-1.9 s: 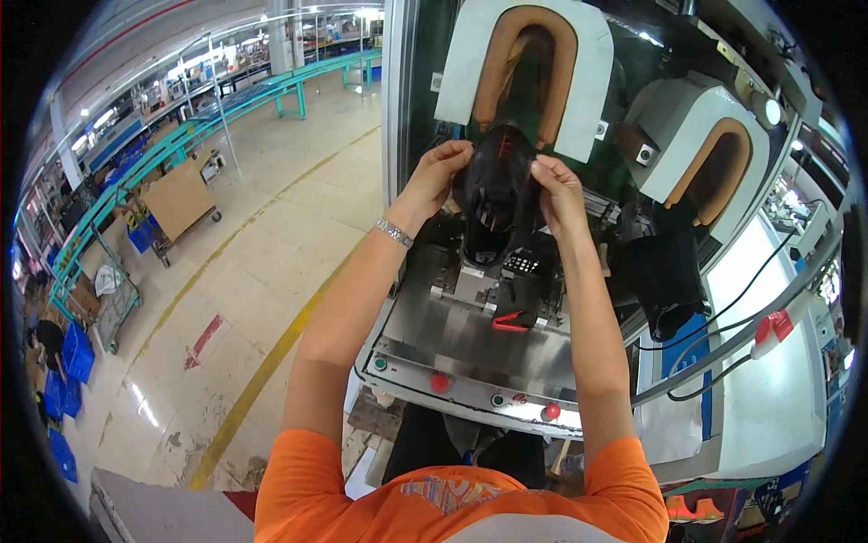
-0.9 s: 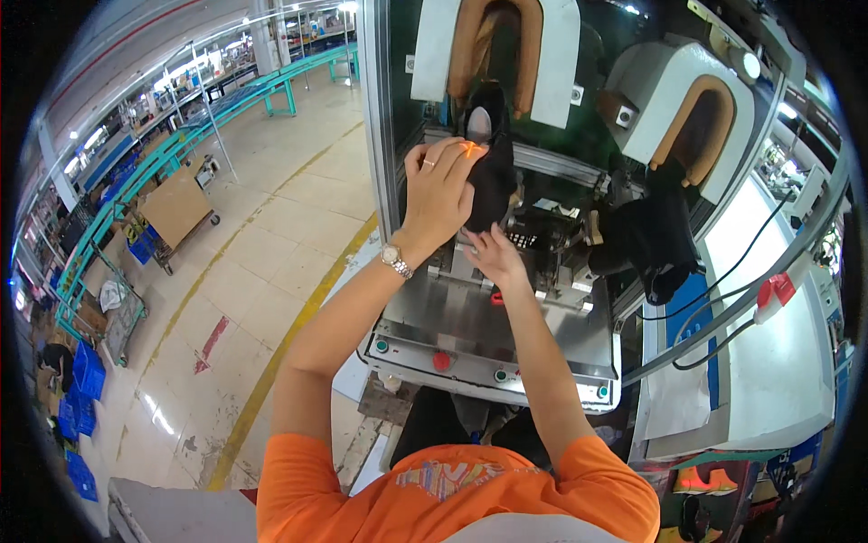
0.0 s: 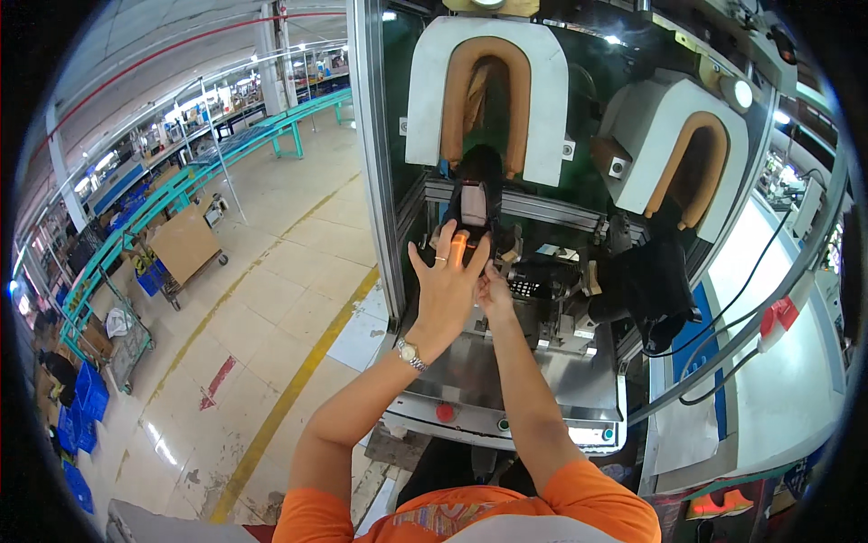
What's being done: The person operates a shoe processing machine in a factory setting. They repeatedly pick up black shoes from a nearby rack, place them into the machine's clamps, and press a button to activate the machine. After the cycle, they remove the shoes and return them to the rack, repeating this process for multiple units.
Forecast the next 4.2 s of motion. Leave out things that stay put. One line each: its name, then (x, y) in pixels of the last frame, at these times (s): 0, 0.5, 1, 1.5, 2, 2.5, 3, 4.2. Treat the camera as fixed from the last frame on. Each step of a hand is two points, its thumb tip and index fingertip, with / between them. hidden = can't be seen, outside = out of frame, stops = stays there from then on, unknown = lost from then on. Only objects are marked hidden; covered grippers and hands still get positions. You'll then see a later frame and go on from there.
black leather boot upper: (476, 204) (478, 203) (484, 202) (489, 219) stops
black leather boot upper: (648, 288) (648, 288) (648, 288) (648, 288) (650, 290) (660, 370) (625, 438) outside
left hand: (467, 275)/(484, 240) (467, 276)/(484, 245) (465, 285)/(481, 250) (381, 397)/(362, 384) (519, 416)/(527, 388) (610, 467)/(619, 415) (622, 458)/(623, 435) (662, 453)/(675, 436)
right hand: (490, 260)/(484, 262) (490, 268)/(487, 269) (492, 281)/(488, 280) (690, 333)/(709, 317) (684, 330)/(694, 322) (707, 409)/(722, 412) (683, 448)/(707, 425) outside

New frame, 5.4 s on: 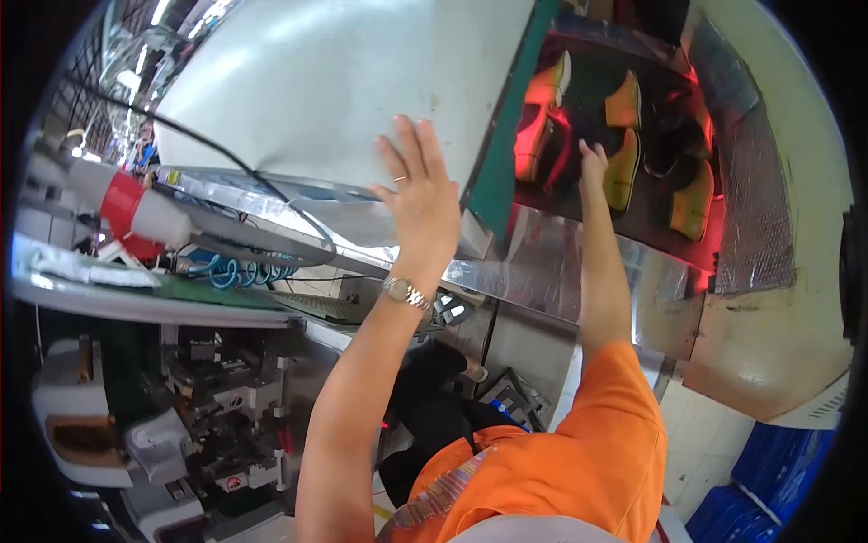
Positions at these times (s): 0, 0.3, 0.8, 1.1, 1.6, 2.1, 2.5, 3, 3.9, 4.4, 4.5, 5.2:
black leather boot upper: (560, 147) (590, 246) (293, 443) (177, 431) (188, 399) (168, 420) (169, 416) (170, 422) (166, 429) (151, 440) stops
left hand: (452, 185)/(422, 124) (445, 226)/(411, 178) (242, 459)/(245, 447) (162, 467)/(159, 458) (188, 478)/(171, 489) (226, 462)/(196, 453) (233, 456)/(204, 444) (235, 455)/(209, 443) (230, 452)/(214, 452) (266, 491)/(253, 491) (275, 500)/(265, 499) (234, 542)/(226, 542)
right hand: (581, 141)/(589, 142) (644, 249)/(614, 212) (281, 391)/(278, 377) (141, 391)/(145, 393) (219, 389)/(220, 394) (238, 394)/(222, 400) (239, 383)/(233, 387) (239, 378)/(235, 380) (221, 373)/(220, 370) (315, 340)/(309, 322) (373, 323)/(366, 299) (386, 330)/(384, 302)

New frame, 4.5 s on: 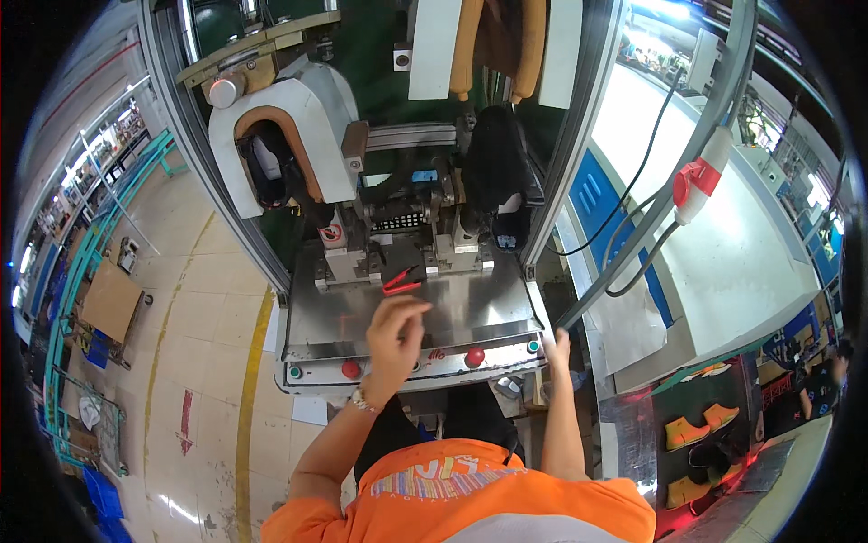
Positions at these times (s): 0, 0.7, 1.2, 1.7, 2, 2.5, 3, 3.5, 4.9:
black leather boot upper: (275, 170) (275, 170) (284, 165) (416, 356) (566, 365) (694, 424) (713, 413) (713, 413) hidden
black leather boot upper: hidden hidden hidden hidden (711, 431) (689, 399) (678, 384) hidden (661, 439)
left hand: (420, 317)/(429, 307) (286, 254)/(282, 241) (245, 140)/(244, 128) (425, 242)/(428, 236) (622, 304)/(617, 292) (673, 363)/(707, 337) (667, 360)/(704, 336) (669, 362)/(705, 340) (676, 363)/(708, 341)
right hand: (541, 336)/(555, 323) (537, 348)/(551, 336) (533, 335)/(542, 317) (377, 403)/(434, 316) (514, 367)/(536, 334) (694, 425)/(694, 425) (690, 374)/(691, 376) (668, 395)/(675, 394) (667, 455)/(682, 457)

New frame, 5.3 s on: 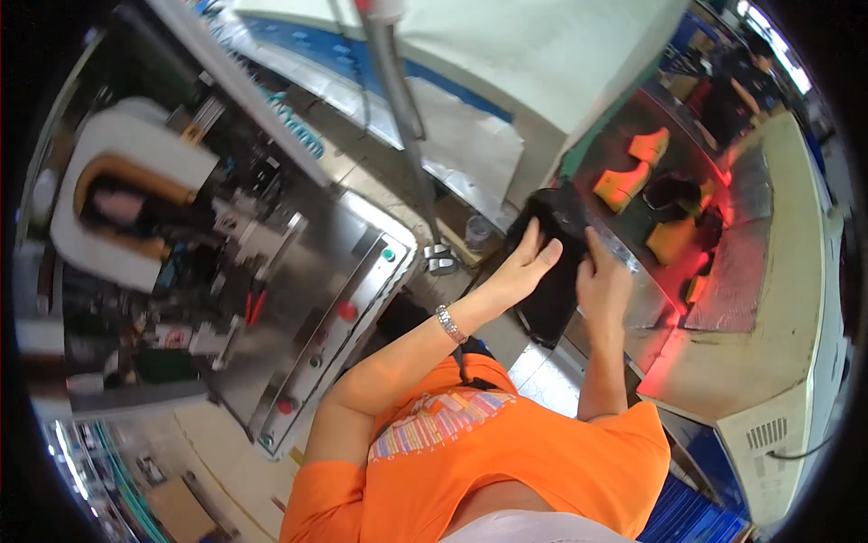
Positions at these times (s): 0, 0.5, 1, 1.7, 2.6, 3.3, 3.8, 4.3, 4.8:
black leather boot upper: (549, 261) (272, 394) (142, 454) (103, 344) (97, 385) (96, 366) (97, 362) (93, 383) (93, 383)
left hand: (554, 243)/(547, 231) (267, 348)/(289, 308) (124, 412)/(128, 411) (80, 338)/(80, 331) (128, 398)/(111, 386) (144, 390)/(119, 376) (145, 390)/(120, 375) (266, 439)/(254, 444) (261, 426)/(241, 437)
right hand: (588, 259)/(590, 234) (388, 232)/(378, 229) (129, 345)/(127, 342) (84, 283)/(83, 282) (173, 316)/(176, 323) (167, 290)/(174, 296) (177, 296)/(177, 299) (225, 263)/(225, 258) (169, 232)/(137, 206)

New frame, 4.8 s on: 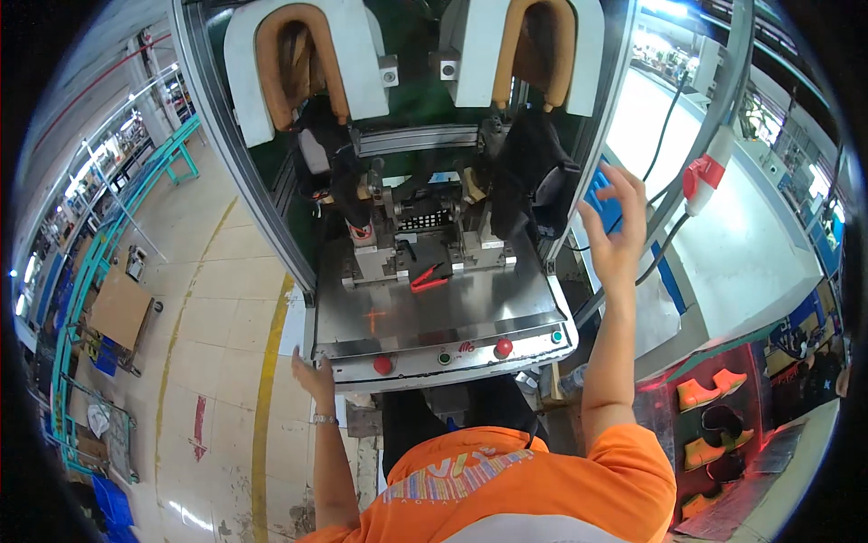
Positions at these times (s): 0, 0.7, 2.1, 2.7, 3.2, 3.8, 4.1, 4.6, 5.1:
black leather boot upper: (536, 170) (577, 328) (703, 407) hidden hidden hidden hidden hidden hidden
black leather boot upper: hidden hidden hidden hidden hidden (617, 336) (580, 325) (567, 348) (527, 175)
left hand: (327, 358)/(300, 347) (550, 383)/(549, 347) (494, 377)/(491, 370) (490, 383)/(491, 378) (514, 391)/(516, 382) (578, 304)/(593, 311) (552, 267)/(568, 283) (573, 285)/(558, 294) (481, 144)/(478, 125)
right hand: (589, 203)/(602, 175) (543, 332)/(551, 288) (707, 401)/(715, 400) (703, 396)/(714, 385) (719, 419)/(726, 416) (637, 379)/(653, 374) (609, 378)/(617, 367) (587, 288)/(566, 283) (558, 131)/(554, 129)

